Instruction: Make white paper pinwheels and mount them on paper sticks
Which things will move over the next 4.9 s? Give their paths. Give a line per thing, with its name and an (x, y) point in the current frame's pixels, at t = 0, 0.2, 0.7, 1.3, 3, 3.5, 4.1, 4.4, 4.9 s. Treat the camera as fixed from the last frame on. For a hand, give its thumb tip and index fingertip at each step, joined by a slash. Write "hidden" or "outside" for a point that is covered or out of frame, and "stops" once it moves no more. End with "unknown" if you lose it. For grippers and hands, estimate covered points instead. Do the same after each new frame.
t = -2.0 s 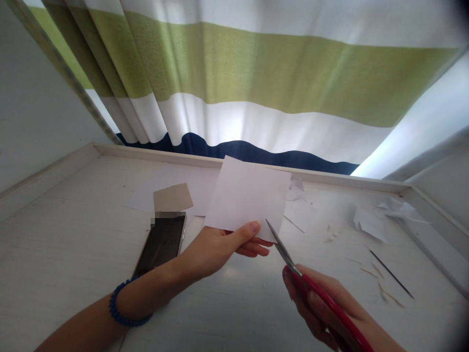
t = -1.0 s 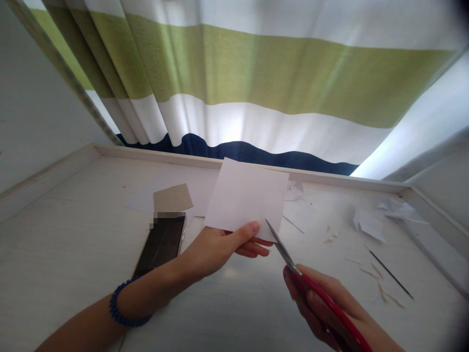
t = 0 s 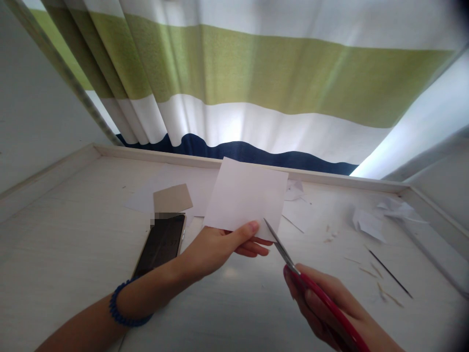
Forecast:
red-handled scissors: (306, 286) (306, 285) (305, 284) (302, 282) hidden (299, 287) (299, 287) (297, 285) (296, 284)
left hand: (263, 222)/(268, 231) (262, 222)/(269, 234) (263, 222)/(269, 229) (262, 223)/(268, 235) (262, 226)/(269, 237) stops
right hand: (303, 290)/(288, 275) (303, 290)/(287, 273) (303, 289)/(289, 272) (301, 289)/(288, 292) unknown

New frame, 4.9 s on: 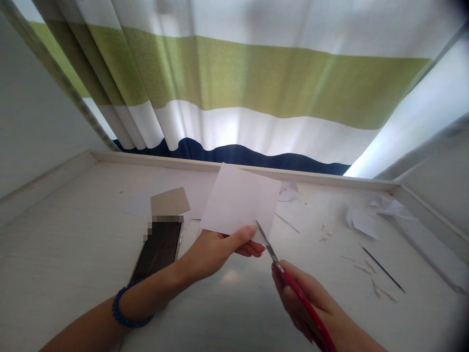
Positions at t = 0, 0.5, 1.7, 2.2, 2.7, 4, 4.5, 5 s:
white paper square: (241, 202) (240, 203) (240, 203) (242, 207) (241, 207) (229, 194) (246, 203) (254, 218)
red-handled scissors: (289, 281) (288, 281) (287, 281) (287, 282) (288, 283) hidden hidden (344, 266)
left hand: (258, 228)/(262, 239) (257, 227)/(261, 239) (254, 224)/(259, 231) (254, 227)/(261, 237) (254, 227)/(261, 236) (241, 210)/(245, 215) (251, 236)/(252, 223) (266, 248)/(268, 243)

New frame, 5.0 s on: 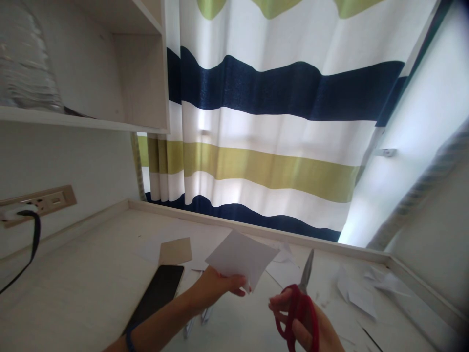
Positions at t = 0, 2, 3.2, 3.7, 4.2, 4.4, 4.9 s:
white paper square: (242, 257) (225, 244) (232, 251) (247, 271) (253, 275) (254, 278) (250, 278)
red-handled scissors: (301, 302) (281, 301) hidden hidden outside outside (275, 351)
left hand: (248, 280)/(250, 278) (227, 251)/(237, 254) (234, 263)/(234, 249) (246, 285)/(247, 309) (256, 305)/(257, 303) (259, 309)/(259, 310) (262, 314)/(259, 329)
right hand: (294, 315)/(281, 297) (271, 308)/(271, 299) unknown

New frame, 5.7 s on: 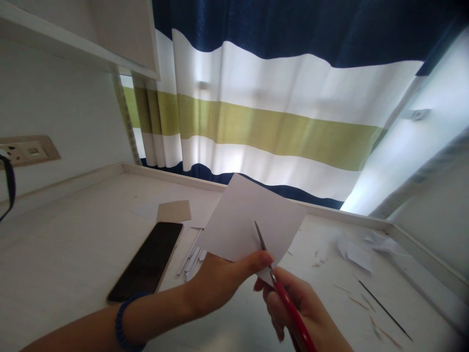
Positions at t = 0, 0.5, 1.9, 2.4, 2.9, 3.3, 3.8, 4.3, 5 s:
white paper square: (251, 224) (230, 196) (264, 237) (256, 239) (262, 256) (267, 254) (272, 272) stops
red-handled scissors: (279, 289) (263, 302) (273, 282) stops
left hand: (264, 255)/(261, 265) (223, 203)/(222, 191) (262, 238)/(265, 228) (259, 233)/(274, 233) (262, 237)/(275, 239) (265, 240)/(271, 234) (274, 258)/(280, 258) (274, 259)/(279, 263) (274, 259)/(278, 265)
right hand: (262, 290)/(259, 300) (260, 326)/(254, 292) (285, 255)/(286, 238) (271, 269)/(258, 247) (272, 262)/(270, 251) (274, 259)/(273, 256) (284, 253)/(281, 249) stops

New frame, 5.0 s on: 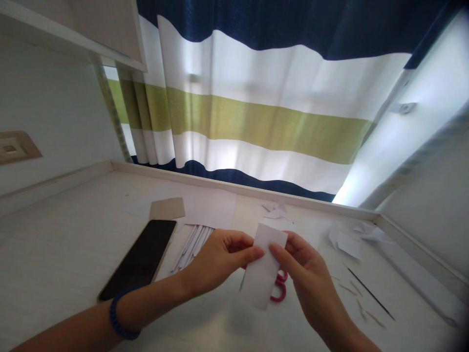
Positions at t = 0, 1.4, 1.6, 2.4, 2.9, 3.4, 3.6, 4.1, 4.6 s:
white paper square: (263, 266) (276, 232) (271, 230) (265, 230) (266, 231) (268, 232) (268, 232) (263, 228) (275, 268)
left hand: (264, 252)/(268, 257) (258, 237)/(263, 234) (260, 240)/(264, 243) (256, 238)/(272, 241) (259, 239)/(274, 242) (259, 240)/(272, 247) (259, 240)/(271, 245) (260, 242)/(273, 242) (262, 267)/(275, 278)
right hand: (273, 245)/(270, 241) (299, 228)/(294, 215) (299, 241)/(293, 222) (270, 257)/(257, 239) (272, 258)/(258, 239) (272, 257)/(259, 237) (272, 258)/(260, 238) (271, 259)/(261, 236) (271, 247)/(266, 252)

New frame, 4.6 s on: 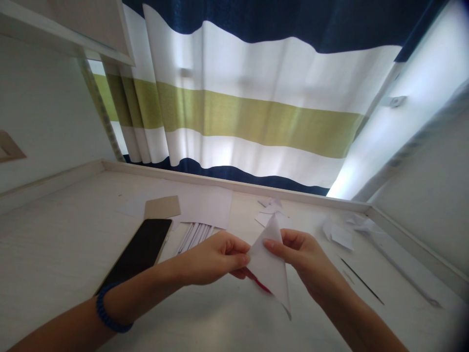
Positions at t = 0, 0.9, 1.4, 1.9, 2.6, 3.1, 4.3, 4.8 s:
white paper square: (270, 262) (273, 281) (265, 274) (259, 256) (254, 239) (249, 229) (265, 247) (268, 266)
left hand: (256, 262)/(270, 271) (260, 279)/(269, 293) (253, 271)/(260, 285) (249, 253)/(255, 263) (246, 242)/(253, 243) (240, 232)/(246, 231) (245, 238)/(252, 233) (250, 260)/(255, 261)
right hand: (265, 241)/(261, 247) (279, 228)/(284, 251) (268, 233)/(269, 255) (256, 245)/(264, 270) (253, 247)/(255, 274) (251, 252)/(255, 271) (272, 234)/(263, 234) (271, 249)/(259, 253)

